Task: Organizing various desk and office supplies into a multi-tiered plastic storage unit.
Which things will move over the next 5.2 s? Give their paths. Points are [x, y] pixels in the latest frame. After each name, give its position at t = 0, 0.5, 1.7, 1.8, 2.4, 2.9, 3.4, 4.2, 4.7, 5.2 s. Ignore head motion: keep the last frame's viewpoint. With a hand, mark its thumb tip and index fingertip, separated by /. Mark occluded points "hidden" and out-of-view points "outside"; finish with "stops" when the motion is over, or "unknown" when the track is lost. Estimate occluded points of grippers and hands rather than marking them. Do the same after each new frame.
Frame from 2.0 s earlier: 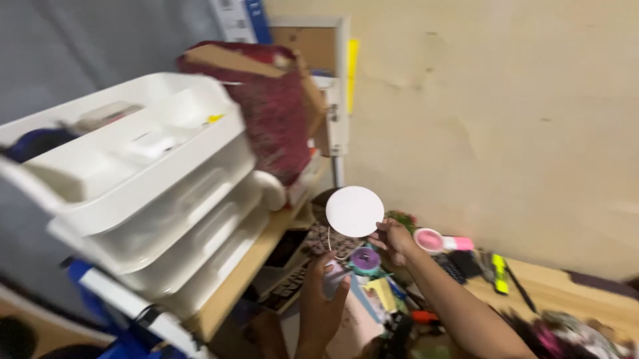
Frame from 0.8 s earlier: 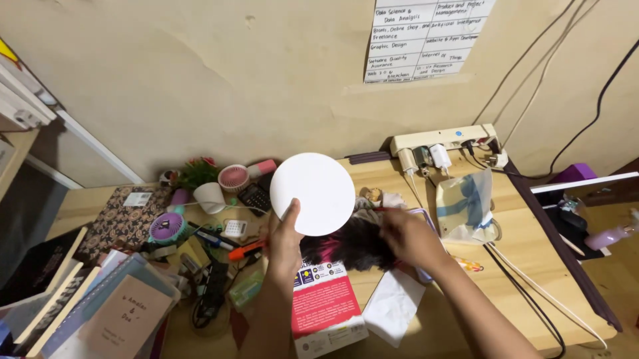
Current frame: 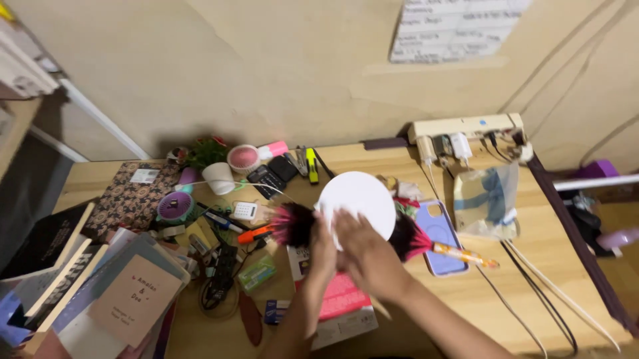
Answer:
round white lamp with cord: [356, 205] [353, 198] [360, 202] [349, 188] [321, 187] [326, 184] [320, 180] [323, 189] [270, 168] [355, 199]
white tissue: [337, 221] [347, 203] [345, 152] [317, 191] [303, 215] [303, 206] [381, 205] [343, 189] [317, 179] [317, 179]
left hand: [315, 215]/[331, 208] [312, 202]/[334, 197] [327, 206]/[334, 208] [302, 200]/[323, 185] [272, 199]/[301, 192] [276, 187]/[305, 184] [291, 186]/[302, 178] [312, 211]/[307, 183] [258, 189]/[244, 173] [327, 203]/[328, 182]
right hand: [350, 259]/[337, 220] [351, 283]/[348, 226] [324, 212]/[344, 152] [316, 277]/[316, 196] [307, 290]/[303, 211] [306, 283]/[302, 203] [383, 193]/[385, 169] [349, 198]/[361, 151] [353, 221]/[351, 219] [378, 154]/[388, 154]

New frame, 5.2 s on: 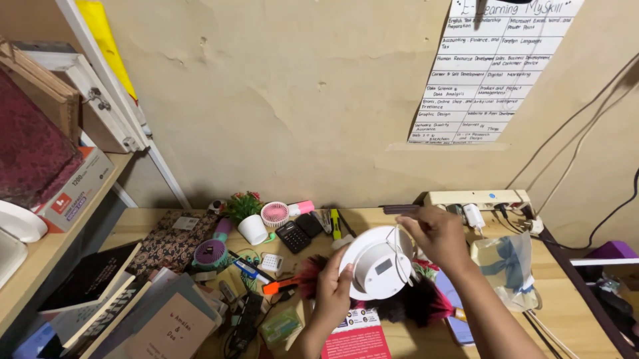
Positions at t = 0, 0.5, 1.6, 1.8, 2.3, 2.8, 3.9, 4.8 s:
round white lamp with cord: [377, 262] [358, 246] [356, 247] [373, 277] [371, 294] [353, 264] [349, 299] [171, 209]
left hand: [351, 264]/[353, 245] [339, 256]/[332, 225] [344, 258]/[334, 234] [353, 274]/[363, 257] [367, 283]/[354, 243] [367, 287]/[382, 250] [333, 281]/[339, 268] [116, 256]/[97, 244]
right hand: [399, 222]/[408, 223] [370, 277]/[371, 276] [369, 298]/[370, 292] [366, 287]/[367, 280] [368, 267]/[367, 263] [383, 270]/[377, 260] [359, 257]/[344, 256] [180, 197]/[178, 203]

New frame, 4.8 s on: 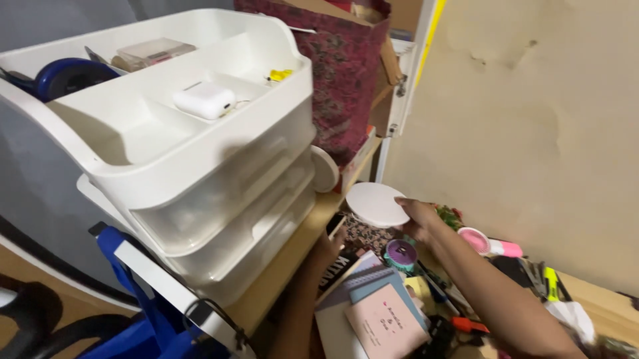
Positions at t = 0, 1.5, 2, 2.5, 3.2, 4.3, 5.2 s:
round white lamp with cord: [378, 204] [341, 199] stops
floral fabric scrunchie: outside outside outside outside [583, 350] [529, 341] [213, 289]
left hand: [343, 228]/[329, 211] [338, 247]/[330, 246] [516, 316]/[506, 285] [607, 331]/[593, 312] [631, 357]/[623, 343] outside/[517, 303] [163, 290]/[156, 284]
right hand: [394, 198]/[386, 202] [388, 236]/[383, 238] outside/[628, 355] outside outside [526, 318]/[503, 302] [252, 236]/[246, 233]

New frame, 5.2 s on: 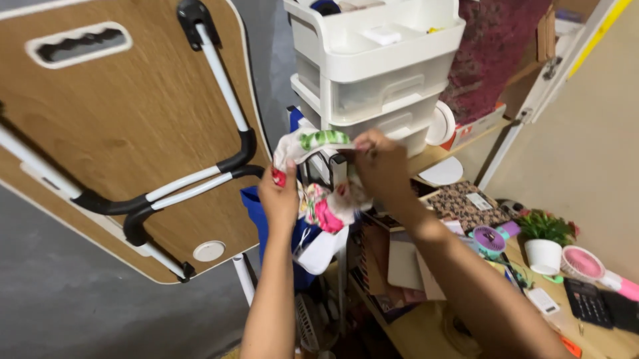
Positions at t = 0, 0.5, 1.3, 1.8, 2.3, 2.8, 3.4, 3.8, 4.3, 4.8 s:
floral fabric scrunchie: [319, 179] [329, 185] [334, 209] stops
orange highlighter: [570, 346] [570, 346] [570, 346] [583, 346] outside [582, 357] outside [533, 301] [527, 266] [468, 240]
yellow highlighter: outside outside outside outside outside outside outside outside [591, 297] [488, 253]
blue and white pen: [539, 299] [539, 299] [539, 299] [539, 299] [539, 299] [539, 299] [539, 299] [539, 299] [539, 299] [513, 281]
left hand: [293, 163]/[289, 161] [314, 196]/[305, 179] [549, 348]/[558, 334] [562, 348]/[559, 332] outside outside outside [541, 314]/[537, 320] [545, 282]/[538, 270] [497, 253]/[482, 245]
right hand: [359, 148]/[356, 145] [381, 189]/[366, 171] outside outside outside outside outside outside [587, 313]/[600, 301] [516, 300]/[523, 296]

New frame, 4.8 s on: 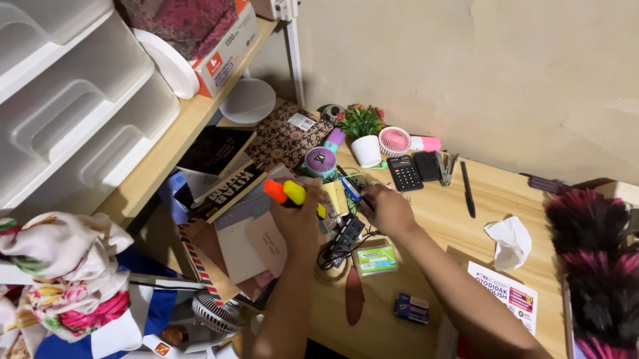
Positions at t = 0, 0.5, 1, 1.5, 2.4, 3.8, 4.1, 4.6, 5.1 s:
orange highlighter: [279, 193] [351, 194] [319, 189] [314, 196] [308, 194] [269, 194] [274, 193] [240, 171] [243, 167]
yellow highlighter: [303, 197] [361, 204] [335, 204] [331, 212] [322, 212] [291, 215] [291, 214] [263, 190] [264, 187]
blue and white pen: [350, 189] [390, 196] [342, 186] [335, 194] [329, 193] [296, 202] [298, 199] [269, 178] [269, 174]
black USB hub with cable: [344, 239] [344, 239] [348, 236] [420, 209] [441, 217] stops
black and white marker: hidden hidden hidden [355, 234] [358, 205] [426, 206] stops
left hand: [316, 184]/[301, 183] [371, 200]/[356, 188] [353, 198]/[338, 183] [347, 204]/[332, 191] [340, 202]/[326, 192] [306, 197]/[290, 184] [309, 201]/[299, 188] [277, 176]/[265, 168] [277, 172]/[266, 164]
right hand: [358, 205]/[363, 198] [401, 192]/[402, 188] [364, 224]/[365, 206] [428, 194]/[430, 190] [362, 228]/[372, 210] [333, 219]/[310, 185] [328, 213]/[310, 187] [363, 218]/[354, 207] [330, 208]/[315, 195]

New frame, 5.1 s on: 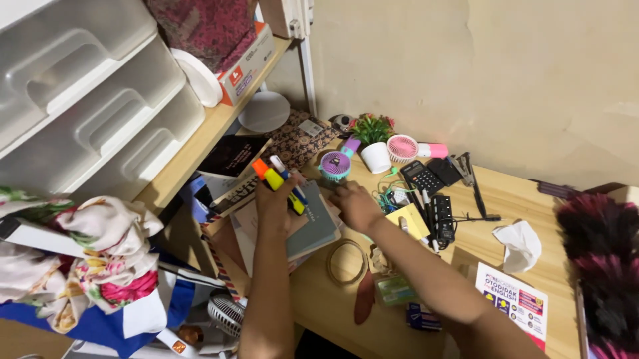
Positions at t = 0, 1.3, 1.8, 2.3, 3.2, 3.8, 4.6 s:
orange highlighter: [263, 172] [363, 227] [352, 232] [353, 231] [357, 233] [384, 226] [303, 82]
yellow highlighter: [283, 189] [375, 248] [368, 249] [367, 249] [371, 251] [398, 251] [321, 97]
blue and white pen: [288, 178] [383, 239] [376, 242] [375, 241] [380, 245] [405, 241] hidden
blue pen: hidden hidden hidden [417, 221] [427, 225] [416, 256] hidden
yellow sticky note pad: [408, 222] [408, 222] [400, 229] [458, 207] [501, 251] [501, 251] hidden
left hand: [294, 177]/[284, 170] [390, 242]/[379, 229] [382, 242]/[378, 234] [381, 242]/[378, 236] [385, 244]/[379, 236] [409, 236]/[408, 231] [229, 153]/[169, 102]
right hand: [344, 213]/[330, 201] [408, 253]/[399, 232] [418, 243]/[419, 217] [481, 219]/[482, 206] [446, 229]/[450, 232] [403, 219]/[403, 225] [294, 73]/[297, 84]

